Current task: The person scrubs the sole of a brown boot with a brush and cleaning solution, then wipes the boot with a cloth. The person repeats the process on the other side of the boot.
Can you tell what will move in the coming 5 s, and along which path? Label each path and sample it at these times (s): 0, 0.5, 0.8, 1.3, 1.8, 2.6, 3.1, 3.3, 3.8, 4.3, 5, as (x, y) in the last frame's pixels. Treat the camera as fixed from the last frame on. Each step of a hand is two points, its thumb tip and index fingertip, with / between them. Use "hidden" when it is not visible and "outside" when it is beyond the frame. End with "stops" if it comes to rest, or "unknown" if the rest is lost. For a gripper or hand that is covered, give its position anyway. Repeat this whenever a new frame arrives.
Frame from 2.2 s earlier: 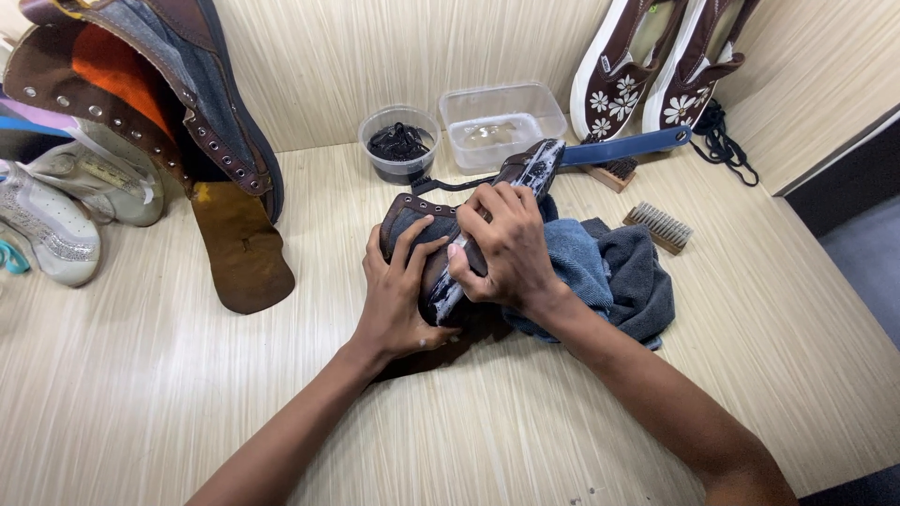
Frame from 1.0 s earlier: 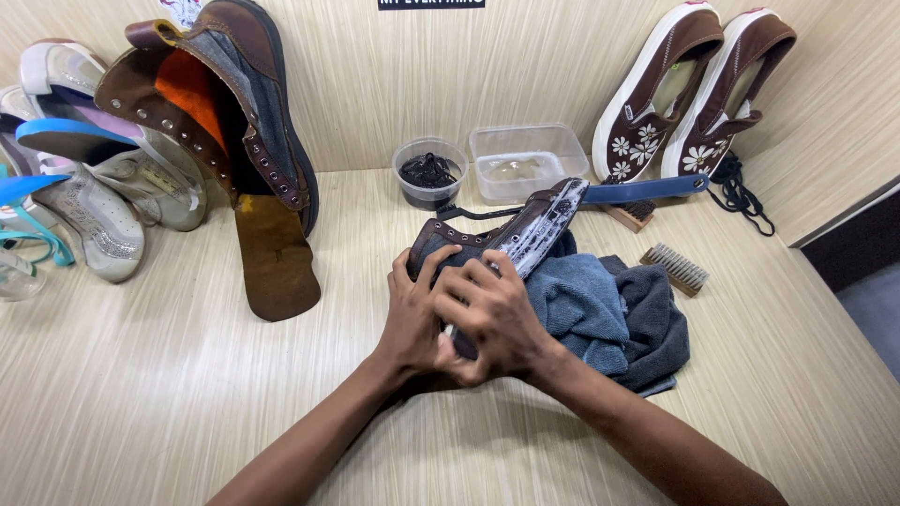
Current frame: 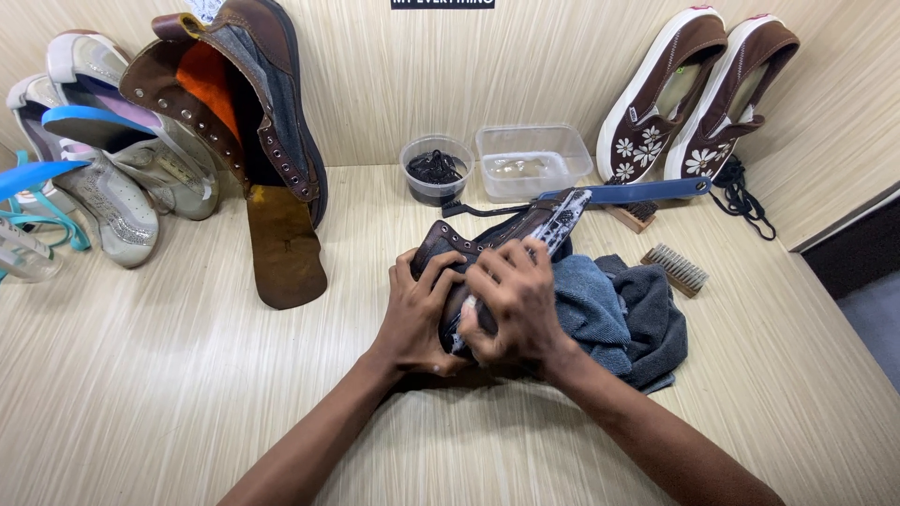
brown and denim boot with soapy sole: (495, 257) (495, 256) (497, 253) (492, 257) (495, 253) (486, 276) (486, 271) (492, 264) (488, 263) (486, 261) (493, 252)
dark scrub brush with pale bristles: (485, 306) (495, 296) (485, 331) (500, 286) (481, 335) (548, 245) (552, 238) (571, 155) (521, 167) (520, 166) (556, 119)
left hand: (467, 359)/(465, 287) (471, 358)/(466, 286) (471, 362)/(468, 287) (472, 362)/(469, 286) (473, 352)/(470, 289) (475, 354)/(473, 285) (469, 349)/(462, 282) (474, 350)/(459, 280) (476, 347)/(459, 275) (479, 343)/(458, 274) (466, 330)/(456, 264)
right hand: (460, 311)/(480, 301) (474, 303)/(487, 294) (460, 344)/(474, 329) (475, 290)/(492, 281) (458, 342)/(474, 332) (529, 245)/(545, 239) (519, 255)/(550, 216) (537, 175)/(584, 148) (492, 160)/(529, 153) (495, 159)/(539, 134) (543, 115)/(560, 137)

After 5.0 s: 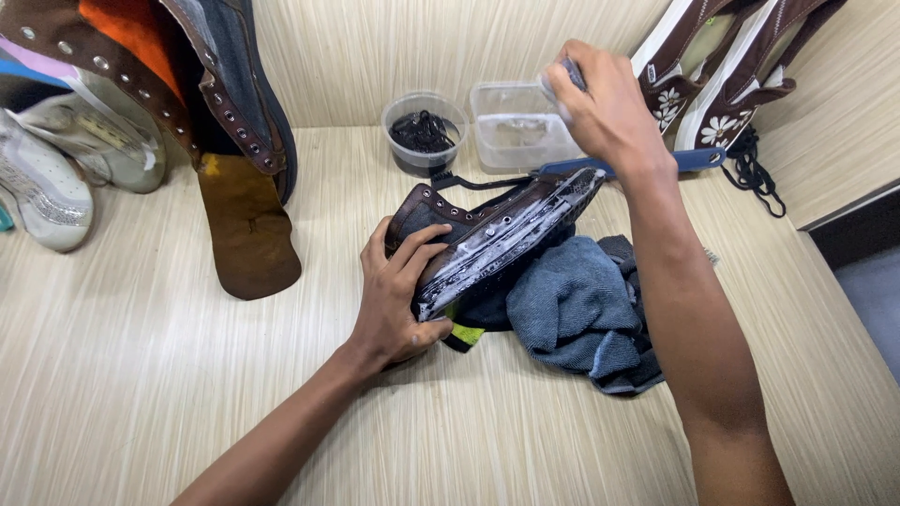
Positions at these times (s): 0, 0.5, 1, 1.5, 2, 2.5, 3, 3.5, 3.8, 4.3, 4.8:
dark scrub brush with pale bristles: (568, 79) (560, 182) (538, 216) (582, 184) (586, 179) (579, 193) (603, 169) (570, 208) (598, 200) (606, 176) (616, 181)
left hand: (459, 325)/(447, 248) (483, 290)/(463, 206) (491, 277)/(502, 212) (502, 281)/(511, 215) (504, 279)/(507, 213) (502, 278)/(509, 212) (501, 277)/(507, 213) (508, 286)/(508, 213) (508, 283)/(505, 215) (509, 281)/(509, 219) (508, 280)/(509, 223)
right hand: (553, 73)/(571, 100) (529, 181)/(558, 173) (507, 223)/(535, 203) (556, 182)/(577, 181) (555, 178)/(571, 176) (546, 201)/(566, 192) (575, 170)/(595, 168) (537, 214)/(563, 199) (567, 201)/(589, 189) (607, 161)/(596, 173) (626, 165)/(605, 175)

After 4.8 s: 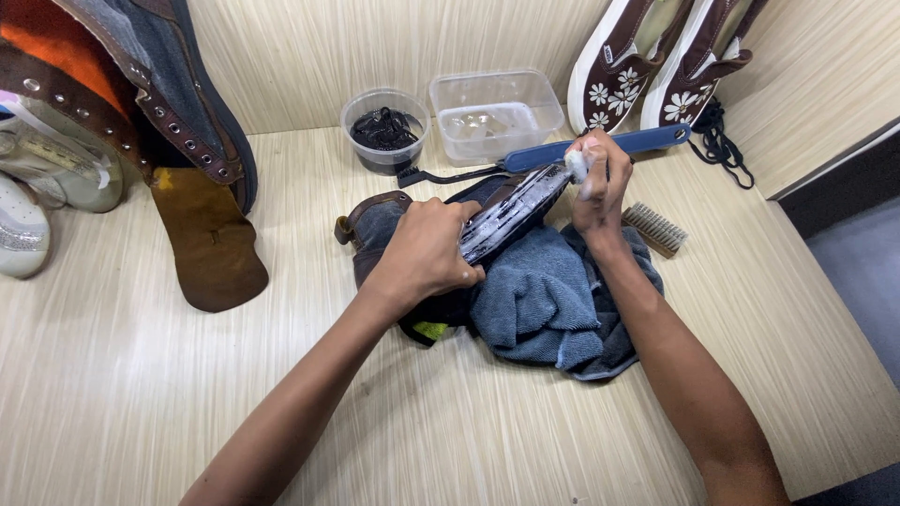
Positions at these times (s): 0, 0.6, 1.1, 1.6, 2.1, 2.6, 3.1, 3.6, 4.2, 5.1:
brown and denim boot with soapy sole: (464, 229) (467, 235) (467, 236) (463, 237) (459, 235) (457, 236) (458, 235) (451, 248) (446, 263) (452, 265)
dark scrub brush with pale bristles: (579, 164) (577, 180) (566, 168) (550, 180) (532, 199) (536, 177) (560, 170) (569, 177) (549, 170) (518, 184)
left hand: (479, 272)/(476, 215) (484, 283)/(483, 222) (482, 278)/(480, 220) (481, 278)/(478, 221) (478, 282)/(482, 217) (478, 284)/(471, 217) (477, 296)/(474, 207) (476, 220)/(492, 214) (468, 221)/(484, 213) (453, 219)/(467, 208)
right hand: (587, 148)/(569, 160) (555, 167)/(552, 171) (539, 164)/(552, 149) (520, 181)/(544, 165) (503, 219)/(528, 192) (518, 187)/(541, 172) (537, 179)/(552, 167) (548, 177)/(560, 173) (531, 178)/(548, 164) (496, 198)/(520, 180)

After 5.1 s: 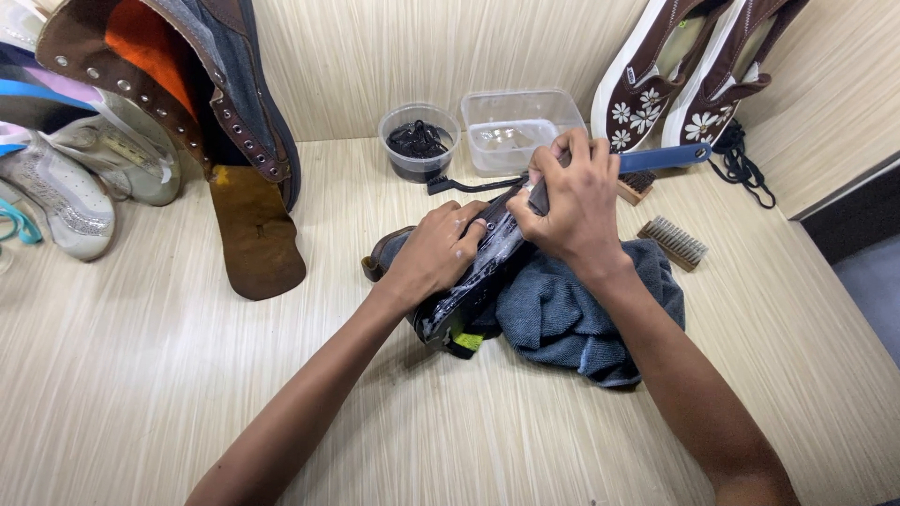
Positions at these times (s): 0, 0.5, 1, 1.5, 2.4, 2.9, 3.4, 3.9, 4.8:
brown and denim boot with soapy sole: (475, 264) (460, 266) (459, 261) (456, 264) (454, 270) (448, 265) (458, 261) (470, 241) (474, 252)
dark scrub brush with pale bristles: (541, 190) (498, 251) (518, 200) (502, 238) (521, 221) (464, 274) (476, 273) (440, 306) (413, 354)
left hand: (479, 220)/(492, 212) (475, 217)/(478, 210) (468, 212)/(476, 231) (472, 211)/(476, 233) (475, 217)/(485, 222) (477, 216)/(483, 234) (478, 209)/(454, 242) (481, 208)/(481, 219) (471, 211)/(487, 224)
right hand: (521, 203)/(544, 186) (479, 274)/(490, 249) (483, 218)/(517, 181) (480, 275)/(490, 239) (498, 236)/(521, 212) (436, 303)/(456, 269) (445, 293)/(473, 260) (395, 330)/(436, 278) (374, 388)/(399, 355)

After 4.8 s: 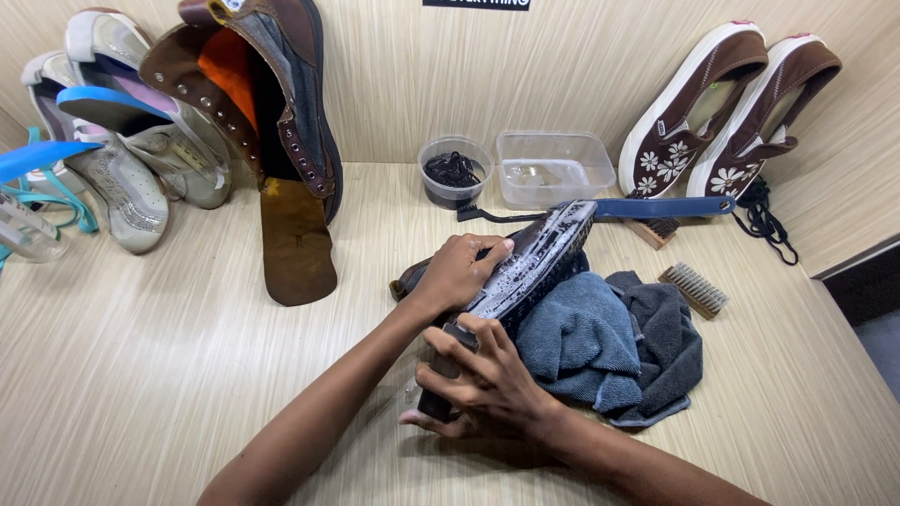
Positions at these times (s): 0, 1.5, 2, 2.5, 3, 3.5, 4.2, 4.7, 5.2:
dark scrub brush with pale bristles: (442, 377) (539, 287) (555, 267) (583, 248) (503, 335) (539, 289) (551, 286) (509, 333) (557, 276)
left hand: (504, 245)/(517, 258) (511, 243)/(504, 272) (509, 245)/(502, 275) (508, 243)/(506, 269) (510, 244)/(505, 271) (509, 245)/(507, 272) (510, 240)/(514, 264) stops
right hand: (402, 407)/(429, 377) (508, 321)/(530, 281) (516, 297)/(553, 254) (548, 263)/(575, 238) (487, 372)/(482, 330) (500, 312)/(534, 275) (503, 307)/(551, 272) (471, 370)/(497, 316) (512, 292)/(551, 263)

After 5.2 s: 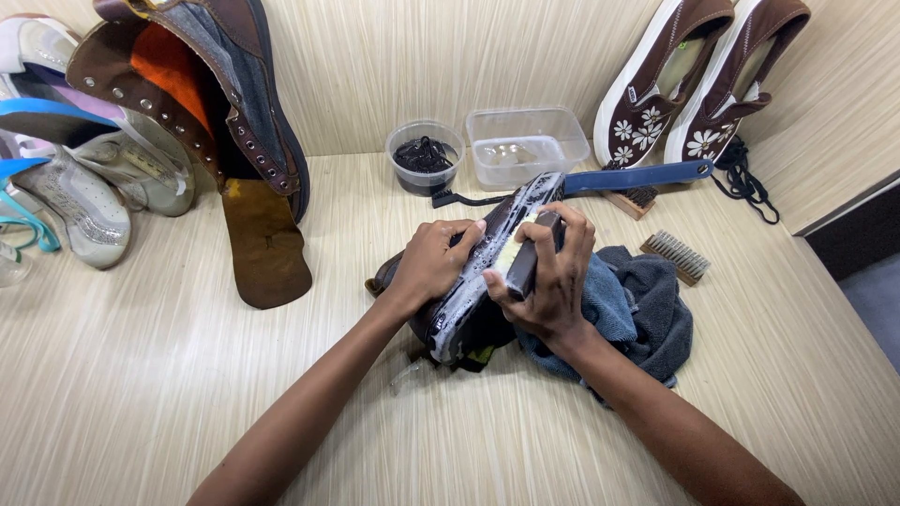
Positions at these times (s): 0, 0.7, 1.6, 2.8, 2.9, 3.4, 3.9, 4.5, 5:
dark scrub brush with pale bristles: (529, 253) (537, 232) (542, 229) (493, 296) (524, 223) (555, 167) (545, 171) (559, 152) (542, 181)
right hand: (484, 274)/(522, 240) (503, 248)/(526, 229) (507, 244)/(533, 226) (464, 328)/(475, 284) (500, 243)/(521, 212) (530, 180)/(552, 156) (502, 176)/(520, 152) (531, 160)/(558, 144) (511, 193)/(532, 168)

